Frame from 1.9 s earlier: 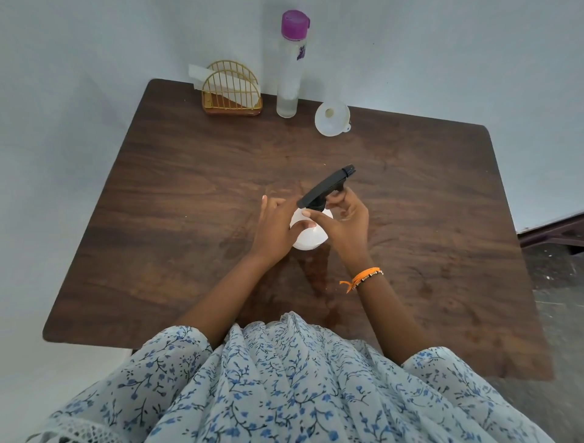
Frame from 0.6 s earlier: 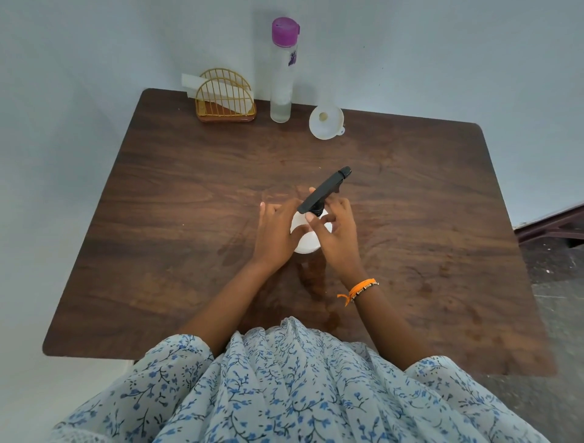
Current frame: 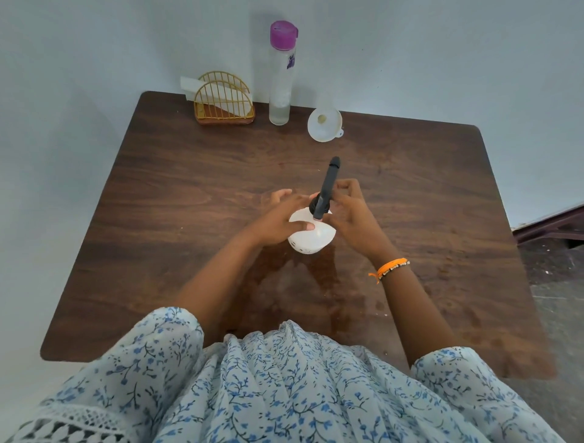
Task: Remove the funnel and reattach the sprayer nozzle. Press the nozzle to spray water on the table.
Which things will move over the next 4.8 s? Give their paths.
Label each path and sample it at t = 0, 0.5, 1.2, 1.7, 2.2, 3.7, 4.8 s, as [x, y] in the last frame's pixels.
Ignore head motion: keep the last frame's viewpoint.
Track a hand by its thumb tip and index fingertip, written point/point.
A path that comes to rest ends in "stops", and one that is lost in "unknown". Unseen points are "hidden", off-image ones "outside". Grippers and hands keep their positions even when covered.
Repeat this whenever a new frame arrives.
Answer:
white spray bottle with black nozzle: [314, 229] [314, 228] [314, 236] [303, 229] [284, 242] [256, 226] [268, 236]
left hand: [313, 225]/[315, 197] [317, 214]/[315, 200] [315, 221]/[317, 201] [294, 231]/[296, 208] [238, 232]/[240, 211] [263, 237]/[245, 212] [217, 213]/[226, 211]
right hand: [317, 214]/[311, 200] [316, 210]/[321, 204] [318, 213]/[318, 199] [301, 197]/[318, 184] [250, 200]/[254, 195] [224, 189]/[226, 188] [231, 199]/[239, 202]

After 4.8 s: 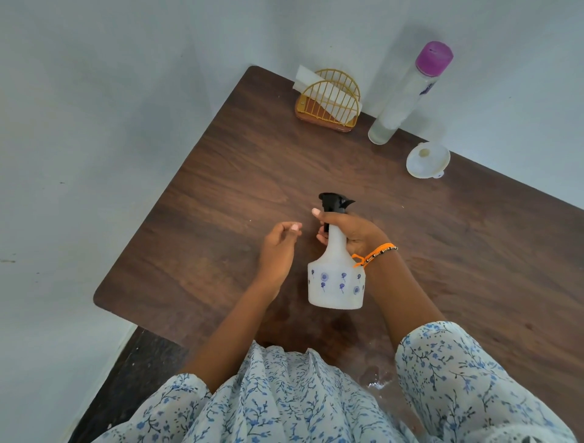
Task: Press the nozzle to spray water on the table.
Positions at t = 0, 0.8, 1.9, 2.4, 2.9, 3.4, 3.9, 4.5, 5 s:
white spray bottle with black nozzle: [336, 265] [343, 265] [336, 264] [329, 272] [343, 272] [342, 270] [382, 295] [460, 326] [472, 336]
left hand: [295, 224]/[302, 224] [293, 230]/[302, 223] [292, 233]/[301, 226] [294, 233]/[302, 227] [294, 236]/[303, 230] [293, 234]/[303, 227] [339, 244]/[350, 243] [430, 264]/[440, 265] [434, 269]/[444, 271]
right hand: [311, 213]/[317, 218] [323, 228]/[323, 220] [316, 226]/[319, 218] [307, 206]/[308, 221] [314, 208]/[317, 218] [315, 222]/[319, 226] [392, 224]/[384, 240] [471, 268]/[475, 279] [472, 270]/[472, 273]

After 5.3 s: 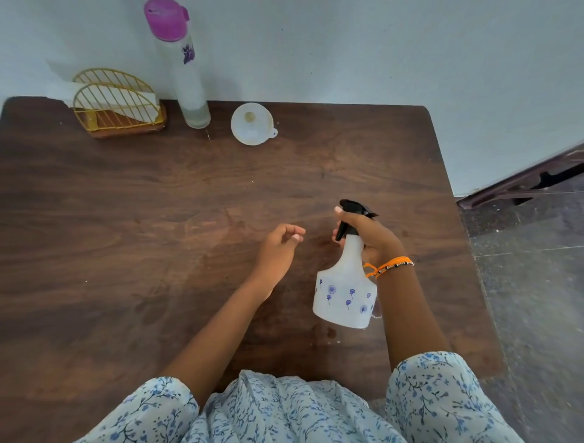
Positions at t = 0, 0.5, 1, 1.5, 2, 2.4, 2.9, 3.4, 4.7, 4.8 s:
white spray bottle with black nozzle: [348, 279] [347, 275] [353, 285] [361, 282] [357, 279] [351, 278] [349, 279] [355, 283] [348, 281] [348, 281]
right hand: [334, 211]/[337, 223] [342, 216]/[341, 219] [329, 226]/[334, 233] [329, 227]/[339, 224] [331, 221]/[328, 223] [335, 224]/[334, 226] [333, 227]/[336, 231] [331, 219]/[330, 220] [345, 225]/[343, 227] [346, 229]/[341, 229]

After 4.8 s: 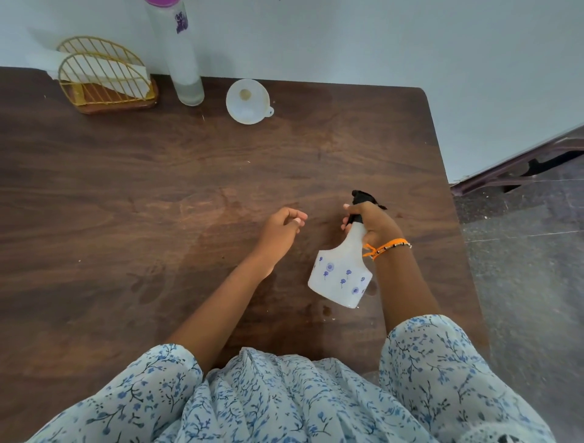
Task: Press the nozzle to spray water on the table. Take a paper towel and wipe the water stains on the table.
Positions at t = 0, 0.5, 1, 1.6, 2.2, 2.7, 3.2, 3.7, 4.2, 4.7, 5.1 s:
white spray bottle with black nozzle: [344, 261] [335, 254] [328, 244] [320, 186] [316, 103] [303, 87] [307, 83] stops
white paper towel: [99, 73] [99, 73] [99, 73] [99, 73] [99, 73] [99, 73] [99, 73] [99, 73] [51, 63] [43, 26] [49, 73]
left hand: [296, 217]/[308, 217] [291, 216]/[303, 215] [288, 212]/[300, 210] [274, 201]/[284, 201] [267, 178]/[279, 176] [266, 163]/[277, 159] [238, 163]/[248, 156] [133, 170]/[139, 162] [89, 161]/[94, 151] [67, 163]/[70, 152] [56, 141]/[27, 118]
right hand: [343, 210]/[338, 210] [310, 203]/[312, 205] [301, 196]/[308, 201] [312, 111]/[321, 119] [310, 77]/[324, 67] [304, 69]/[314, 61] [277, 118]/[281, 116] [113, 111]/[109, 113] [47, 81]/[41, 43] outside [37, 37]/[30, 21]

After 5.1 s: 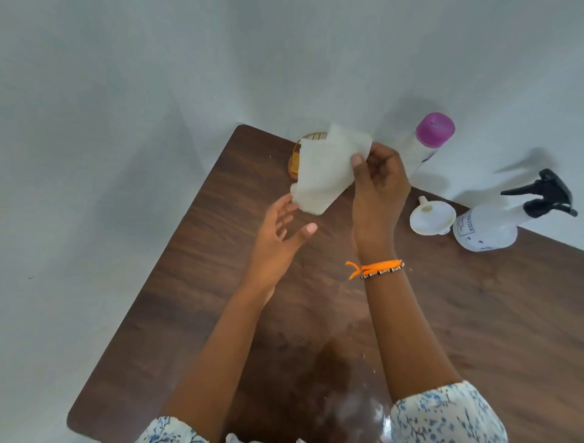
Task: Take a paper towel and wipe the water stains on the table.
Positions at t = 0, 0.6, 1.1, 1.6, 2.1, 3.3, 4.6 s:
white paper towel: [327, 168] [310, 320] [326, 276] [321, 269] [334, 253] [485, 328] [478, 326]
left hand: [315, 223]/[296, 194] [301, 320]/[297, 313] [265, 337]/[272, 330] [265, 319]/[273, 313] [255, 314]/[264, 307] [403, 348]/[417, 351] [399, 331]/[415, 332]
right hand: [356, 157]/[361, 147] [324, 311]/[333, 297] [345, 303]/[337, 277] [327, 295]/[305, 277] [334, 278]/[323, 260] [498, 364]/[493, 333] [492, 367]/[477, 327]

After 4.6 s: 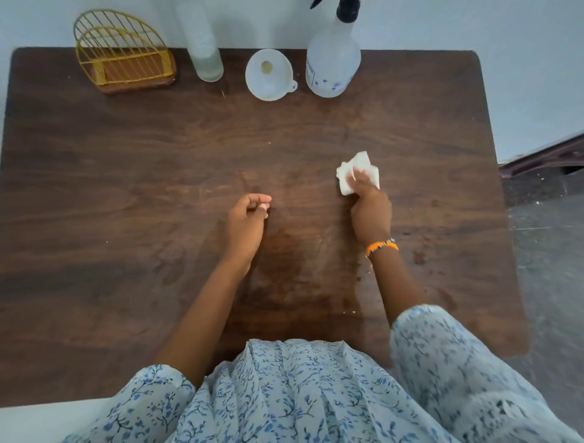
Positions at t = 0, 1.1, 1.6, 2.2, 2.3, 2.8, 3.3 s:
white paper towel: [358, 173] [321, 192] [305, 236] [322, 267] [332, 271] [457, 261] [582, 249]
left hand: [262, 206]/[270, 200] [238, 206]/[244, 196] [273, 235]/[280, 227] [312, 291]/[314, 262] [325, 295]/[327, 265] [445, 263]/[464, 258] [574, 251]/[582, 240]
right hand: [365, 203]/[348, 173] [335, 216]/[312, 198] [319, 250]/[310, 241] [324, 271]/[326, 261] [335, 273]/[335, 267] [448, 278]/[472, 247] [575, 252]/[578, 254]

